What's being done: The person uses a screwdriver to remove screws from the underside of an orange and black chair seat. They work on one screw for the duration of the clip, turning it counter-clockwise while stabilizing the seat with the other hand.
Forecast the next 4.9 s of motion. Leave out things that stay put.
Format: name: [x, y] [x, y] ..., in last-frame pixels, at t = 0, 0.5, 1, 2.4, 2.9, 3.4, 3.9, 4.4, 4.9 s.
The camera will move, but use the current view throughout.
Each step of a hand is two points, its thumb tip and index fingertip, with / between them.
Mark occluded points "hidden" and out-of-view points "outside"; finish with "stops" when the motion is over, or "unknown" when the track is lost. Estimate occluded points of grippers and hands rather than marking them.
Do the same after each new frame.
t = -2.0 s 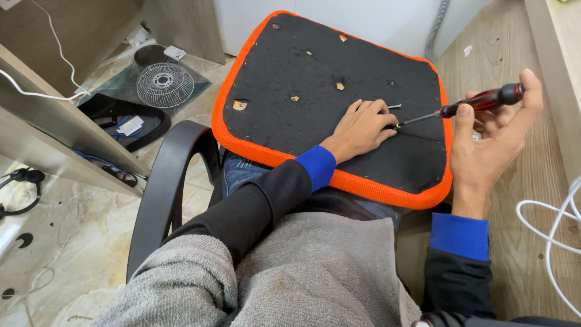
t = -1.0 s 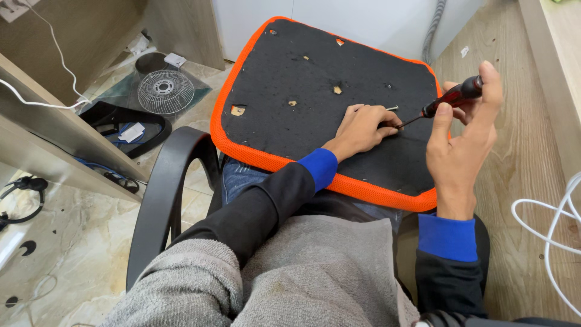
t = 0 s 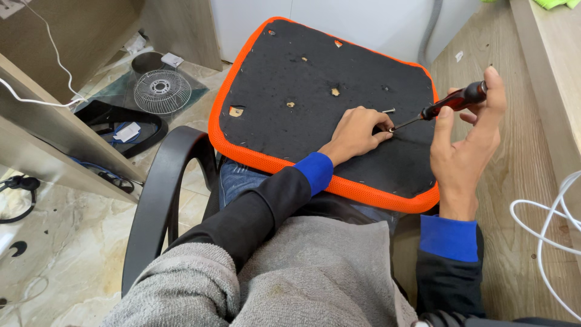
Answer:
left hand: [390, 134]/[390, 128] [389, 135]/[391, 128] [391, 136]/[392, 128] [395, 140]/[390, 136] [395, 139]/[390, 135] [394, 138]/[393, 134] [395, 139]/[388, 134] [397, 138]/[397, 134] [379, 131]/[394, 104]
right hand: [444, 108]/[489, 76] [443, 105]/[488, 74] [441, 104]/[485, 77] [459, 105]/[491, 73] [452, 107]/[486, 74] [450, 101]/[489, 71] [453, 103]/[491, 73] [451, 106]/[482, 79] [454, 109]/[484, 82]

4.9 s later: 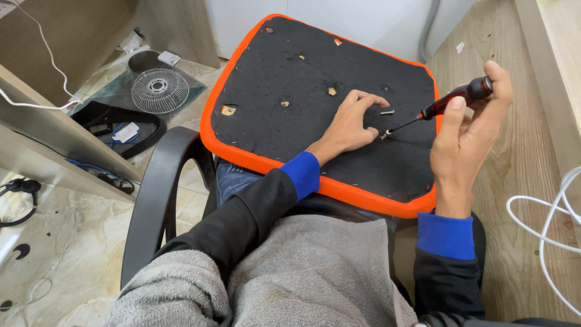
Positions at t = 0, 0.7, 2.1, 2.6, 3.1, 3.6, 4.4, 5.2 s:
left hand: [378, 127]/[393, 99] [280, 75]/[235, 53] [392, 152]/[391, 137] [403, 140]/[395, 136] [399, 145]/[392, 141] [393, 142]/[390, 137] [385, 157]/[383, 123] [385, 156]/[386, 124]
right hand: [455, 103]/[486, 75] [458, 112]/[498, 77] [461, 100]/[491, 69] [455, 101]/[489, 64] [452, 90]/[487, 63] [453, 88]/[488, 62] [455, 98]/[491, 65] [458, 95]/[491, 64]

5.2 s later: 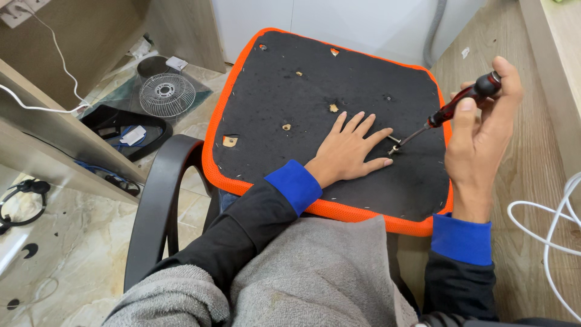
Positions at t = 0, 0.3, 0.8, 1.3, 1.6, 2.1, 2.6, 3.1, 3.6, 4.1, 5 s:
left hand: [389, 162]/[390, 130] [390, 165]/[395, 144] [384, 153]/[403, 135] [384, 138]/[392, 135] [368, 127]/[363, 120] [370, 141]/[361, 116] [369, 142]/[361, 119] [369, 142]/[361, 119] [368, 142]/[361, 118] [369, 140]/[364, 118] [367, 140]/[358, 112]
right hand: [461, 102]/[494, 71] [450, 99]/[487, 72] [451, 105]/[482, 71] [448, 101]/[484, 68] [457, 102]/[495, 72] [457, 100]/[492, 70] [457, 95]/[485, 65] [468, 95]/[488, 70] [458, 96]/[477, 66] [453, 97]/[482, 61] [443, 100]/[479, 70]

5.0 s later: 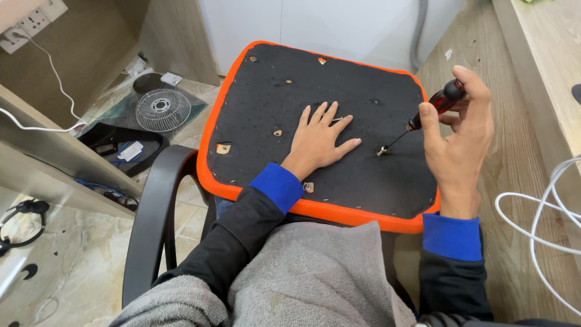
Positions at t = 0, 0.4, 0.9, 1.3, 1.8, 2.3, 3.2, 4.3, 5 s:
right hand: [426, 101]/[456, 71] [429, 104]/[458, 79] [443, 101]/[466, 86] [435, 107]/[461, 73] [431, 105]/[465, 69] [434, 105]/[468, 71] [443, 105]/[466, 66] [433, 98]/[459, 68] [435, 99]/[462, 74]

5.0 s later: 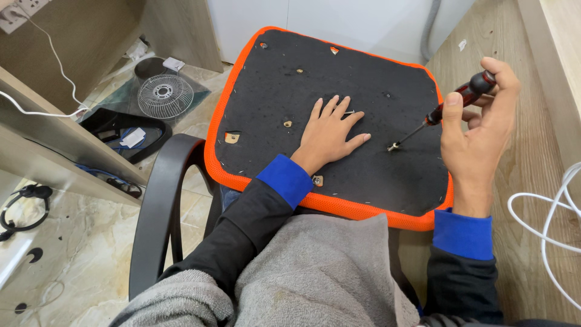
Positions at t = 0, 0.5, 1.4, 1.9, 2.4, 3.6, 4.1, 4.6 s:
red and black screwdriver: [445, 109] [442, 109] [432, 110] [435, 111] [440, 109] [429, 108] [435, 109] [435, 109]
right hand: [452, 93]/[483, 67] [452, 92]/[480, 65] [434, 94]/[465, 70] [438, 93]/[466, 67] [448, 91]/[480, 59] [442, 99]/[465, 62] [450, 97]/[473, 61] [442, 103]/[470, 59]

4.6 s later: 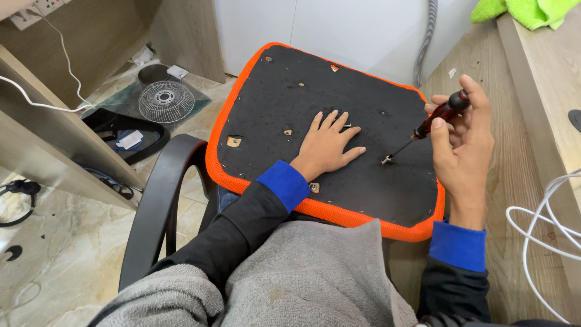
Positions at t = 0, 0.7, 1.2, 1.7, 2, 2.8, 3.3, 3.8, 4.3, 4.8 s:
red and black screwdriver: [430, 124] [433, 125] [434, 125] [434, 125] [436, 125] [450, 142] [443, 130] [436, 131] [445, 146] [435, 143]
left hand: [362, 150]/[357, 128] [362, 151]/[357, 128] [363, 150]/[357, 127] [362, 150]/[357, 128] [363, 151]/[358, 128] [363, 150]/[358, 128] [364, 150]/[358, 128] [367, 156]/[368, 133] [368, 156]/[364, 137] [367, 156]/[364, 137]
right hand: [438, 119]/[463, 81] [439, 113]/[469, 86] [442, 114]/[472, 83] [442, 110]/[471, 81] [445, 119]/[475, 89] [474, 116]/[475, 122] [463, 118]/[471, 102] [464, 119]/[455, 106] [463, 119]/[459, 124] [463, 138]/[438, 134]

